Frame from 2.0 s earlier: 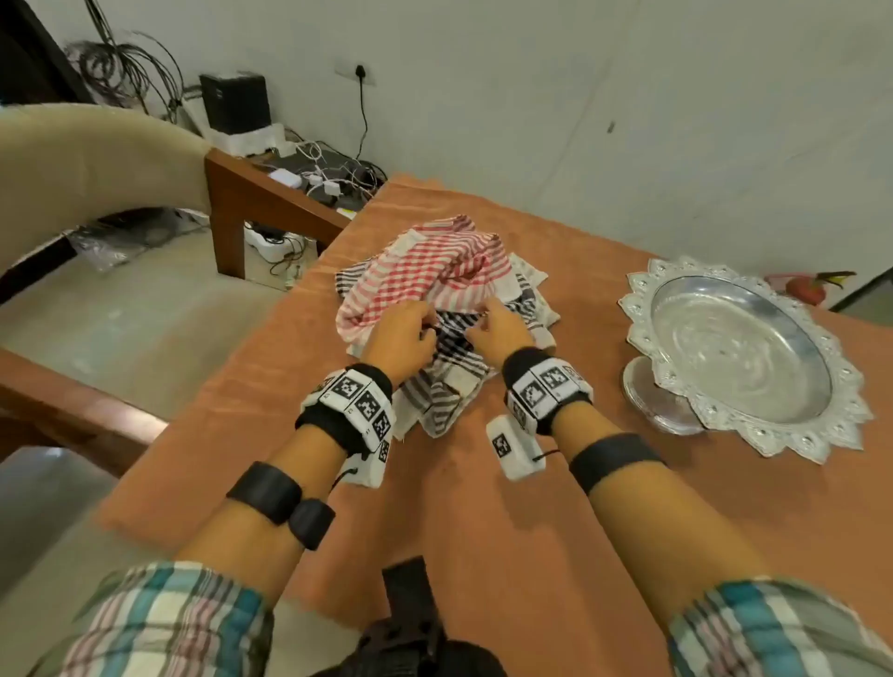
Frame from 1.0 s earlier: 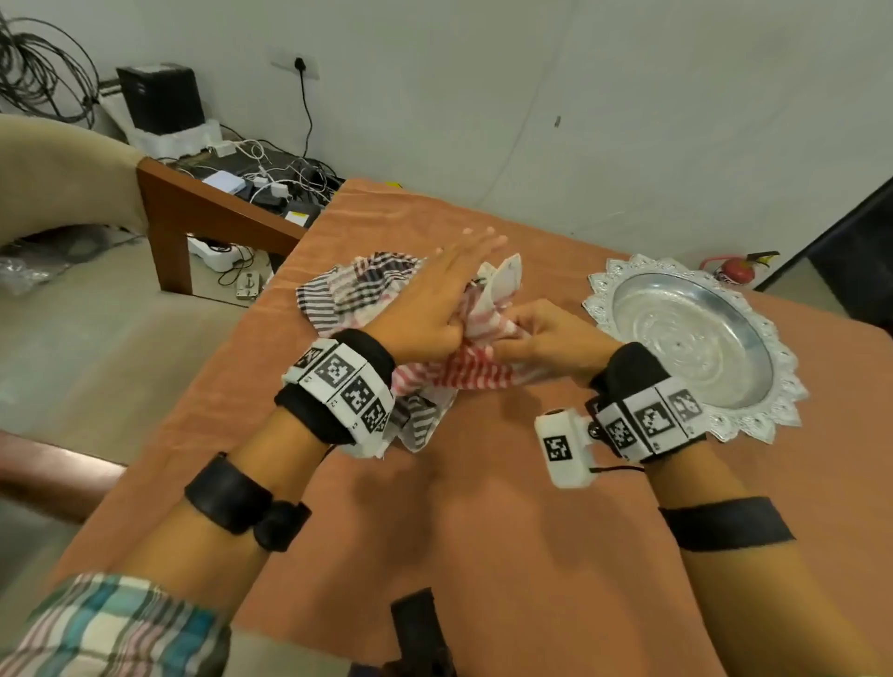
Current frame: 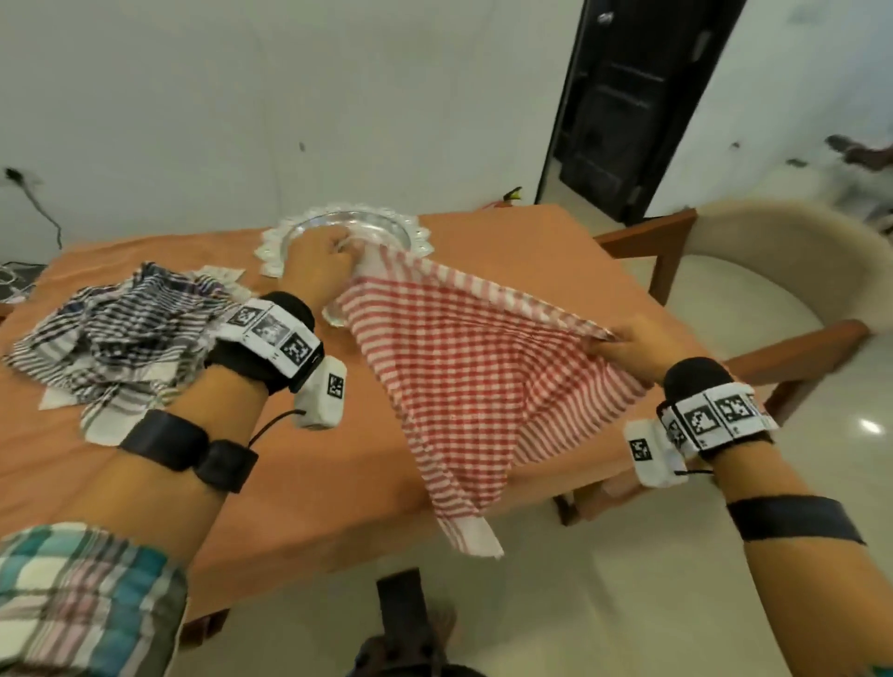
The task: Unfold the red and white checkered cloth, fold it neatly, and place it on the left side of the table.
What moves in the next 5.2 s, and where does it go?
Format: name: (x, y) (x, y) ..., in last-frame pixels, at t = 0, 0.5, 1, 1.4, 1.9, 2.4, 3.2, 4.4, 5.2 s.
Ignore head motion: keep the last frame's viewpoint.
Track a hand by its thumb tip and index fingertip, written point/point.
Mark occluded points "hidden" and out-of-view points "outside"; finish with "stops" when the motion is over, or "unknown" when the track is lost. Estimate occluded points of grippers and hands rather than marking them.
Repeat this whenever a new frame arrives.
red and white checkered cloth: (467, 370) (543, 297) (633, 233) (545, 356) (538, 377) (538, 377) (538, 377) (550, 371) (540, 340)
left hand: (353, 240)/(353, 265) (451, 195)/(452, 197) (473, 221)/(489, 222) (458, 418)/(476, 412) (492, 367)/(501, 364) (494, 329)/(486, 312) (541, 377)/(528, 352) (455, 451)/(464, 443) (451, 308)/(456, 311)
right hand: (581, 345)/(603, 368) (694, 191)/(681, 205) (775, 190)/(770, 177) (692, 404)/(674, 400) (637, 370)/(622, 367) (576, 328)/(583, 314) (553, 384)/(550, 359) (664, 465)/(642, 424) (641, 315)/(632, 317)

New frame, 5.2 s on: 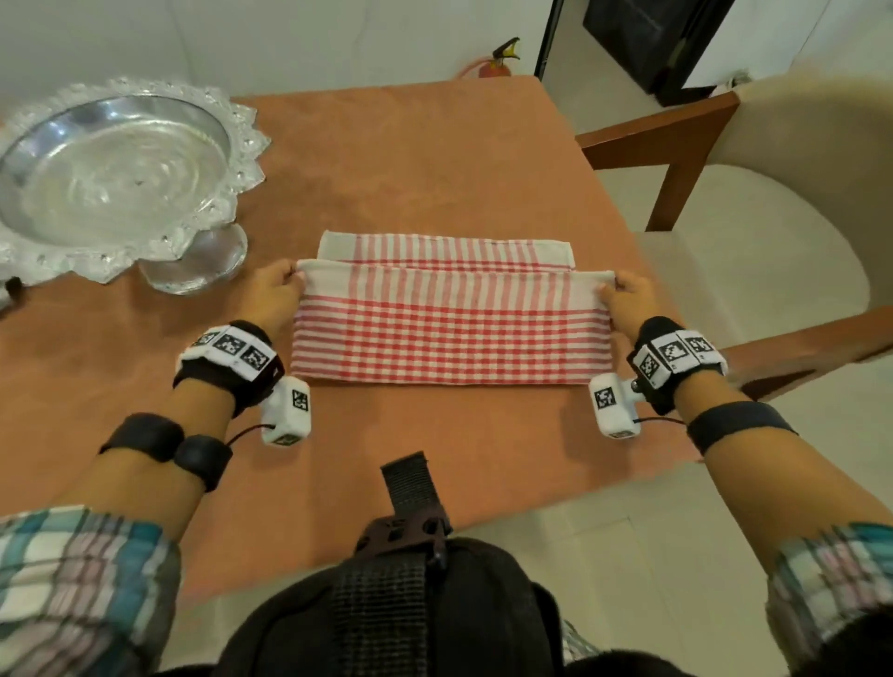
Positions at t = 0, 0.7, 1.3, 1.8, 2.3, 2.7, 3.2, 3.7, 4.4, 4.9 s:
red and white checkered cloth: (451, 318) (443, 300) (444, 296) (449, 287) (449, 287) (449, 287) (449, 287) (435, 277) (427, 262) (435, 282)
left hand: (304, 275)/(317, 278) (316, 232)/(319, 244) (316, 224)/(313, 229) (409, 330)/(408, 291) (423, 321)/(417, 285) (409, 301)/(398, 259) (454, 264)/(451, 230) (536, 272)/(557, 260) (556, 267)/(559, 277) (449, 254)/(468, 248)
right hand: (602, 288)/(590, 290) (572, 236)/(571, 256) (569, 230)/(579, 253) (445, 335)/(453, 296) (470, 324)/(478, 289) (505, 295)/(513, 260) (560, 298)/(599, 270) (564, 330)/(568, 341) (549, 322)/(546, 317) (465, 313)/(457, 299)

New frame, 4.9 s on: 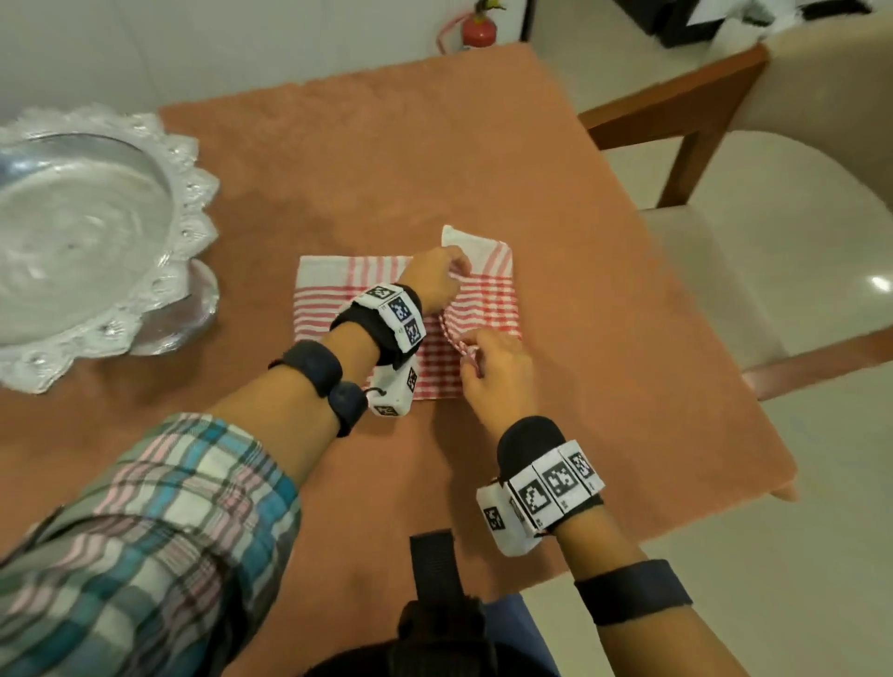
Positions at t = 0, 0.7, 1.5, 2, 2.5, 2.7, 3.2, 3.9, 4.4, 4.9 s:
red and white checkered cloth: (433, 321) (374, 327) (362, 327) (368, 325) (368, 325) (368, 325) (366, 327) (351, 420) (357, 387) (352, 388)
left hand: (446, 285)/(467, 274) (308, 289)/(327, 281) (293, 298)/(312, 254) (319, 332)/(317, 281) (348, 332)/(336, 288) (333, 376)/(327, 329) (288, 415)/(305, 403) (292, 475)/(307, 472) (271, 366)/(280, 363) (322, 396)/(320, 349)
right hand: (470, 362)/(459, 343) (308, 384)/(308, 376) (306, 386)/(307, 378) (397, 321)/(421, 281) (383, 334)/(406, 284) (385, 383)/(387, 338) (452, 394)/(440, 383) (461, 444)/(443, 439) (430, 338)/(431, 346) (385, 368)/(380, 320)

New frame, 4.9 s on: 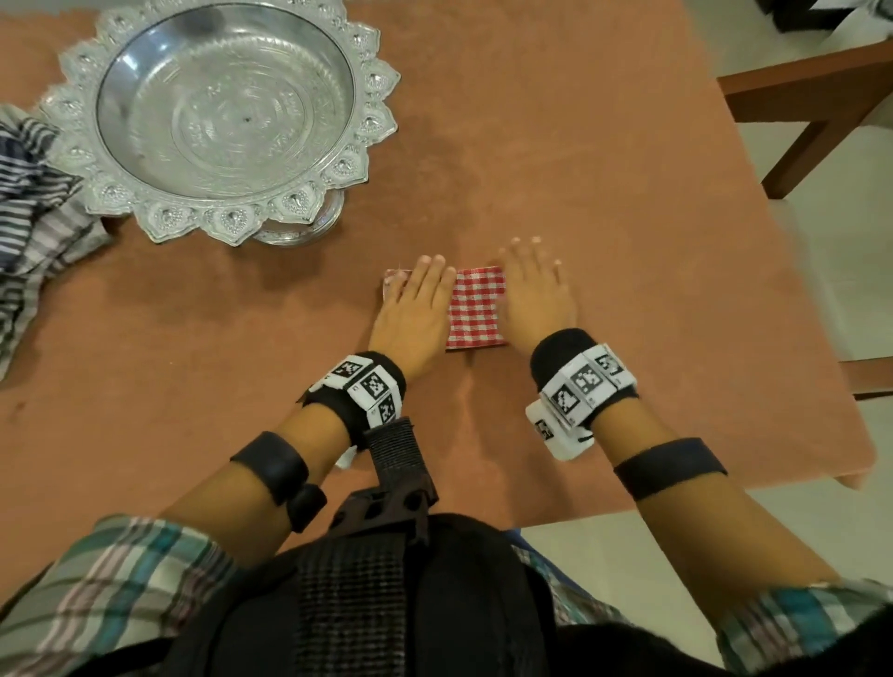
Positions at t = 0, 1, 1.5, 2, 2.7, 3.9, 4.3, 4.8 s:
red and white checkered cloth: (470, 307) (470, 307) (469, 304) (416, 301) (435, 298) (250, 371) outside outside
left hand: (442, 310)/(445, 265) (459, 328)/(473, 286) (444, 303)/(471, 276) (383, 270)/(398, 269) (403, 293)/(428, 265) (231, 383)/(215, 360) outside outside
right hand: (504, 294)/(506, 248) (519, 315)/(549, 283) (500, 297)/(502, 294) (422, 336)/(425, 323) (413, 378)/(405, 313) (272, 388)/(240, 358) (18, 341)/(11, 288) outside

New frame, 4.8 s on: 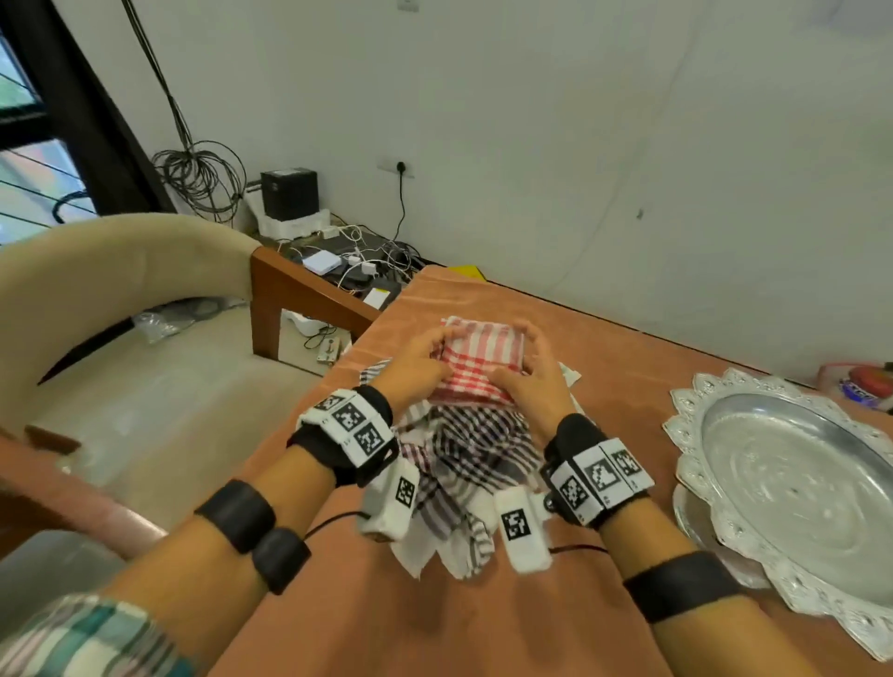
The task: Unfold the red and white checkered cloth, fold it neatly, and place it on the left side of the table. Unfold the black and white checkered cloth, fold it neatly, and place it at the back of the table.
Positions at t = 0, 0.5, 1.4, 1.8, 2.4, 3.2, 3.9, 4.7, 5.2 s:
red and white checkered cloth: (477, 363) (440, 280) stops
black and white checkered cloth: (467, 461) (467, 461) (467, 461) (467, 461) (475, 476) (474, 430) outside outside outside
left hand: (446, 370)/(469, 333) (418, 283)/(439, 257) (430, 276)/(439, 268) (434, 292)/(440, 268) (420, 336)/(435, 327) (412, 350)/(426, 351) outside outside outside
right hand: (488, 372)/(505, 324) (450, 292)/(455, 267) (453, 291)/(455, 272) (449, 291)/(462, 277) (479, 315)/(470, 313) (494, 428)/(517, 420) outside unknown

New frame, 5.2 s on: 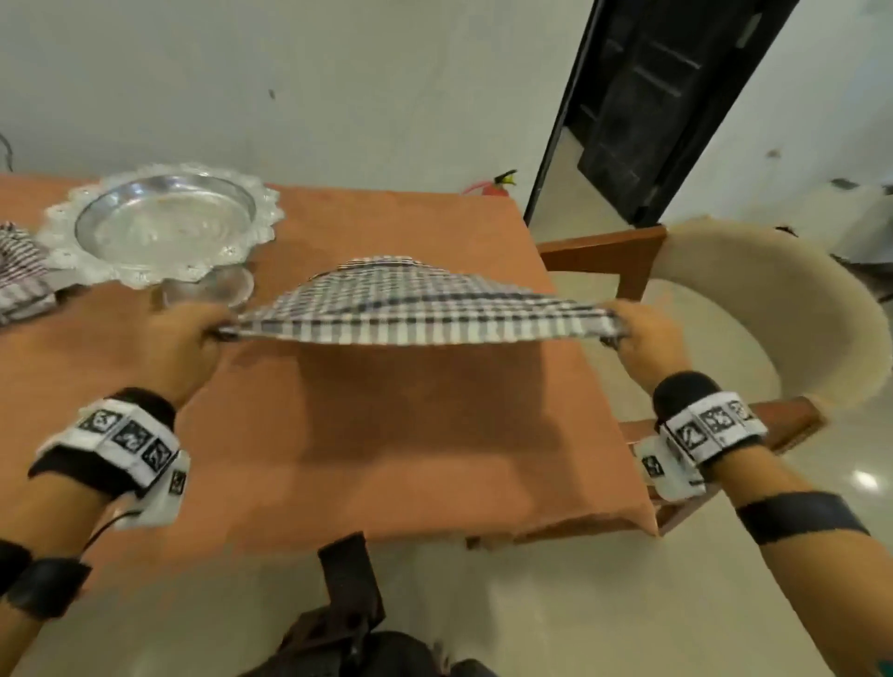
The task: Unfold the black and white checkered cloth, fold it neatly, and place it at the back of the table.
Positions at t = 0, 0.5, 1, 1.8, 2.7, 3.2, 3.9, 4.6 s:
black and white checkered cloth: (412, 304) (394, 410) (392, 417) stops
left hand: (222, 326)/(237, 326) (194, 520)/(226, 502) (346, 406)/(347, 387) (355, 354)/(355, 332) (379, 442)/(364, 409) (353, 520)/(339, 480) (195, 576)/(228, 525) (197, 552)/(216, 529)
right hand: (614, 333)/(597, 315) (578, 468)/(548, 448) (410, 394)/(401, 375) (451, 350)/(463, 330) (412, 440)/(421, 404) (453, 503)/(453, 462) (594, 506)/(583, 479) (598, 508)/(588, 492)

